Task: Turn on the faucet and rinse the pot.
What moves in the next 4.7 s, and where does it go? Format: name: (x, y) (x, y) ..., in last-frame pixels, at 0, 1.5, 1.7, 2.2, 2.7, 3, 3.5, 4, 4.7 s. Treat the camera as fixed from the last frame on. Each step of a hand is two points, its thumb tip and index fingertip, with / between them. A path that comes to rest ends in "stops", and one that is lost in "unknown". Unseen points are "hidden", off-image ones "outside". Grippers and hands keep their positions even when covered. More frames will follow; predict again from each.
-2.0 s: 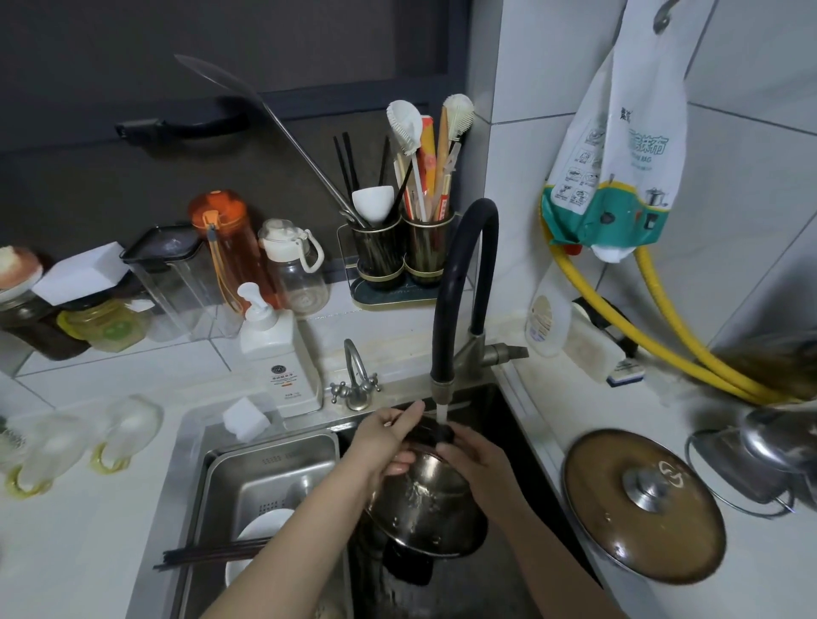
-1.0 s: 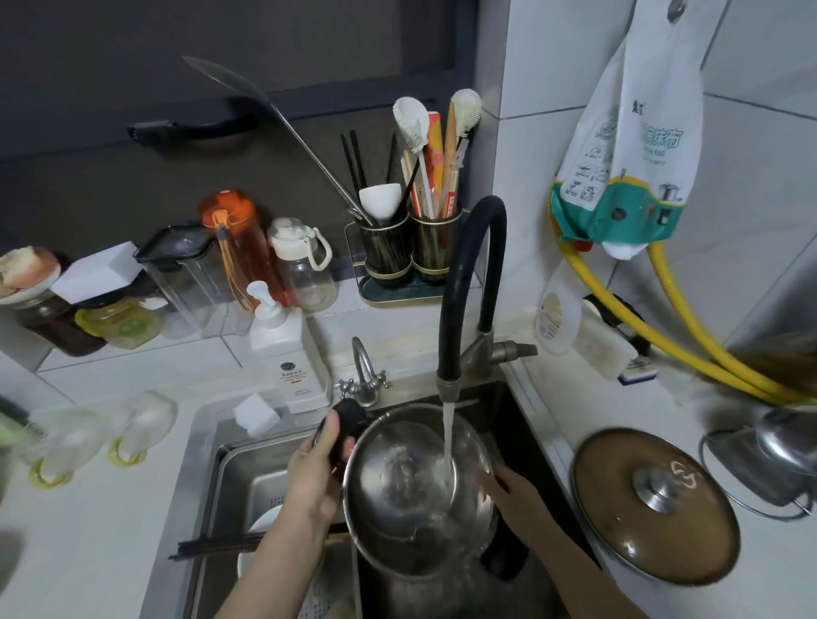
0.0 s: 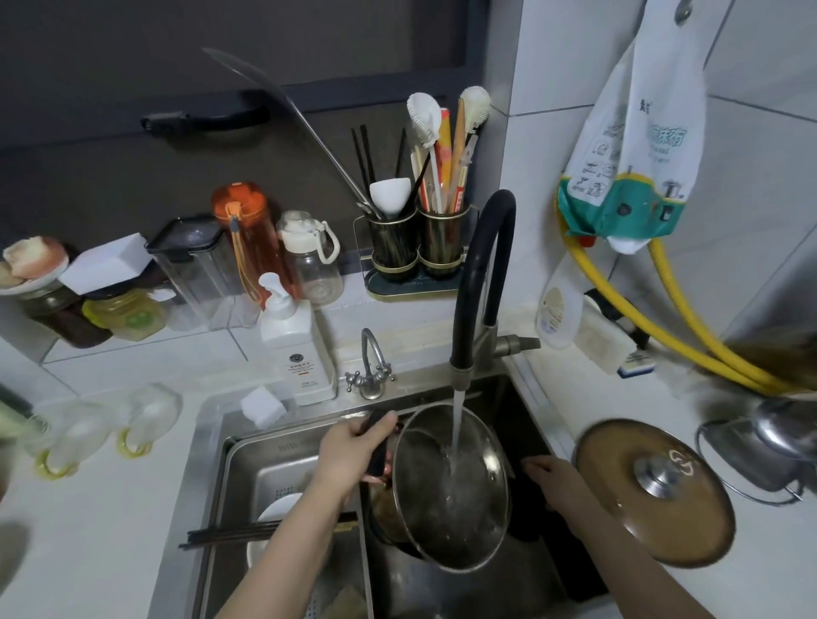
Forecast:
steel pot with black handles: (440, 488) (450, 476) (441, 481) (463, 472) (456, 458) (447, 466) (436, 463) (428, 464) (432, 474)
left hand: (397, 413)/(391, 441) (389, 414)/(386, 438) (358, 429)/(366, 448) (375, 512)/(368, 495) (364, 483)/(349, 463) (347, 458)/(347, 461) (339, 473)/(328, 491) (325, 485)/(316, 497) (331, 495)/(320, 497)
right hand: (528, 465)/(523, 458) (517, 413)/(519, 386) (512, 445)/(530, 447) (549, 438)/(549, 420) (556, 456)/(564, 447) (550, 457)/(556, 459) (549, 486)/(556, 489) (537, 504)/(548, 501) (540, 530)/(559, 522)

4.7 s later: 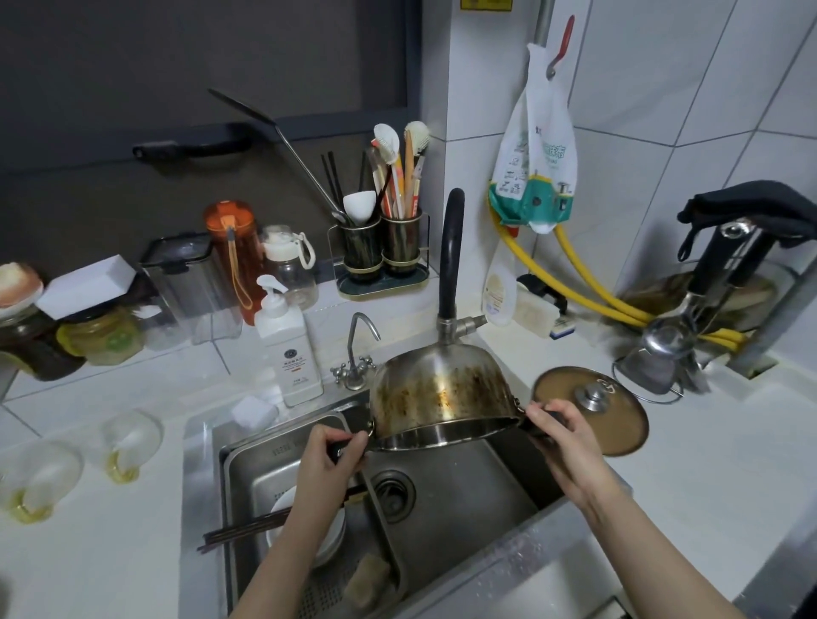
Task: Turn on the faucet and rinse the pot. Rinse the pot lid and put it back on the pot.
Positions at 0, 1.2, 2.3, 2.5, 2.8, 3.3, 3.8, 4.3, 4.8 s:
steel pot with black handles: (442, 398) (467, 463) (681, 482) (703, 484) (719, 478) (722, 476) (708, 454) stops
brown glass pot lid: (591, 408) (591, 408) (591, 408) (591, 408) (591, 408) (591, 408) (588, 407) (582, 409) (476, 417)
left hand: (362, 436)/(351, 441) (393, 435)/(382, 420) (606, 444)/(590, 435) (636, 459)/(620, 447) (667, 465)/(659, 451) (662, 455)/(648, 458) (527, 454)/(523, 453) (467, 467)/(465, 460) (444, 409)/(448, 410)
right hand: (528, 408)/(537, 409) (547, 437)/(555, 424) outside outside outside outside (596, 382)/(586, 372) (576, 391)/(582, 393) (478, 398)/(471, 376)

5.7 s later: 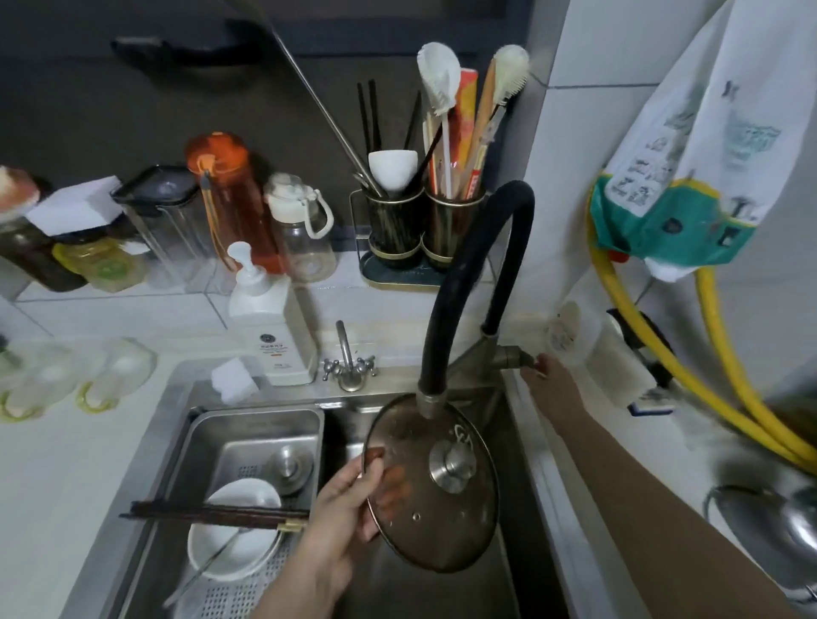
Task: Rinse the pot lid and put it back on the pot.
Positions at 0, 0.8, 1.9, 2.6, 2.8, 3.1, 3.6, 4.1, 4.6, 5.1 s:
brown glass pot lid: (431, 481) (441, 481) (412, 481) (431, 528) (427, 533) (412, 531) (397, 519) (408, 469) (436, 473) (422, 487)
left hand: (385, 468)/(394, 454) (404, 461)/(408, 446) (382, 420)/(393, 428) (403, 486)/(413, 438) (402, 465)/(400, 458) (403, 437)/(372, 455) (365, 432)/(367, 434) (336, 472)/(335, 480) (371, 441)/(367, 444) (344, 496)/(356, 476)
right hand: (520, 367)/(524, 371) (530, 363)/(526, 367) (419, 495)/(430, 455) (447, 487)/(435, 483) (442, 497)/(431, 494) (479, 488)/(442, 507) (448, 451)/(439, 435) (465, 472)/(463, 438) (503, 495)/(493, 478) (496, 496)/(491, 506)

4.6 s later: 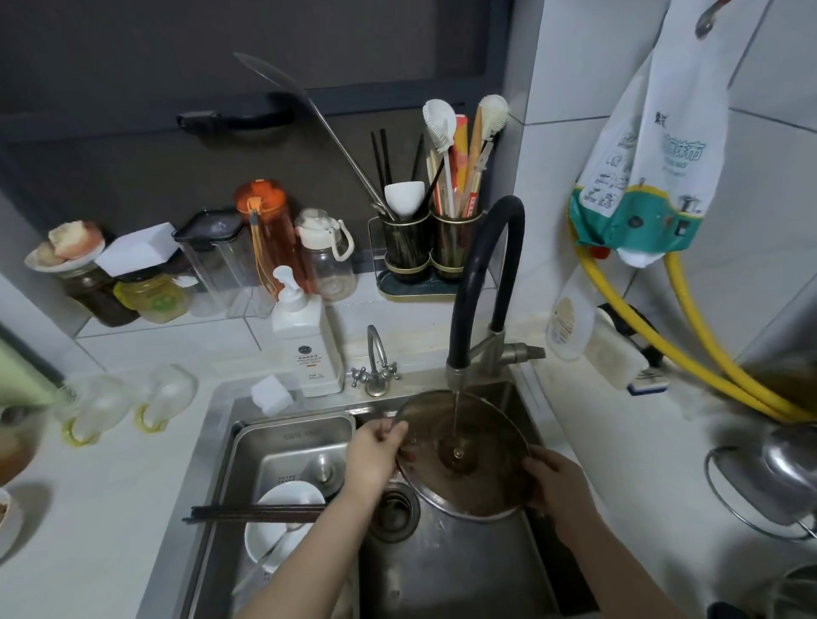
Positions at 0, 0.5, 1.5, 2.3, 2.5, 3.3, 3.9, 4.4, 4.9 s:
brown glass pot lid: (463, 454) (452, 466) (469, 458) (473, 454) (470, 455) (446, 463) (400, 529) (402, 521) (444, 528)
left hand: (405, 425)/(402, 430) (390, 467)/(400, 447) (444, 417)/(448, 424) (456, 408)/(457, 414) (449, 413)/(446, 414) (408, 451)/(406, 436) (367, 500)/(376, 465) (363, 523)/(366, 488) (416, 593)/(405, 488)
right hand: (525, 462)/(514, 448) (519, 464)/(516, 471) (512, 451)/(501, 445) (522, 364)/(532, 347) (522, 362)/(528, 347) (463, 444)/(466, 422) (426, 516)/(420, 498) (415, 512)/(436, 465) (456, 512)/(472, 463)

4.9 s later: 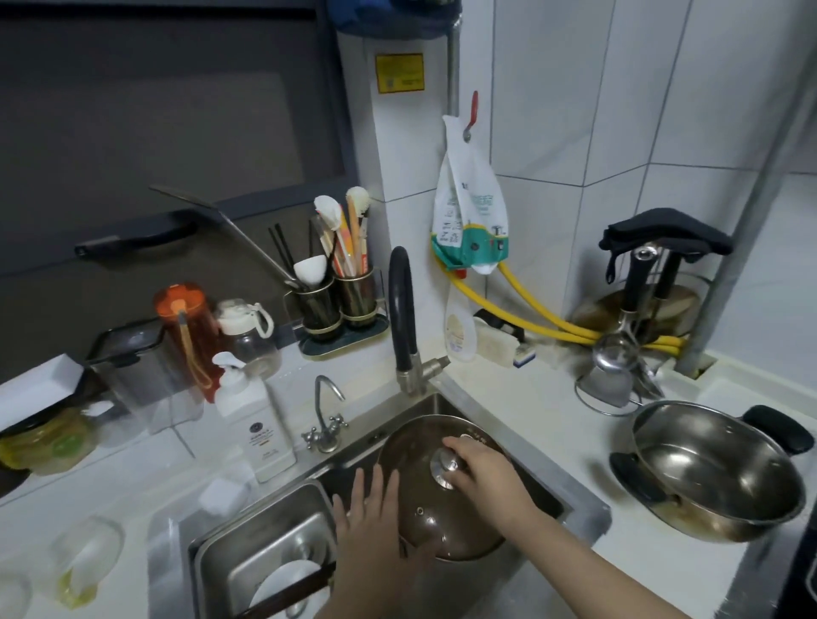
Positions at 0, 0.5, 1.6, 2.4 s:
brown glass pot lid: (442, 486) (655, 441) (724, 452) (717, 454)
left hand: (442, 545)/(398, 486) (640, 469)/(583, 445) (716, 496)/(651, 458) (700, 495)/(653, 433)
right hand: (445, 468)/(441, 432) (649, 421)/(646, 391) (717, 436)/(710, 411) (708, 436)/(704, 411)

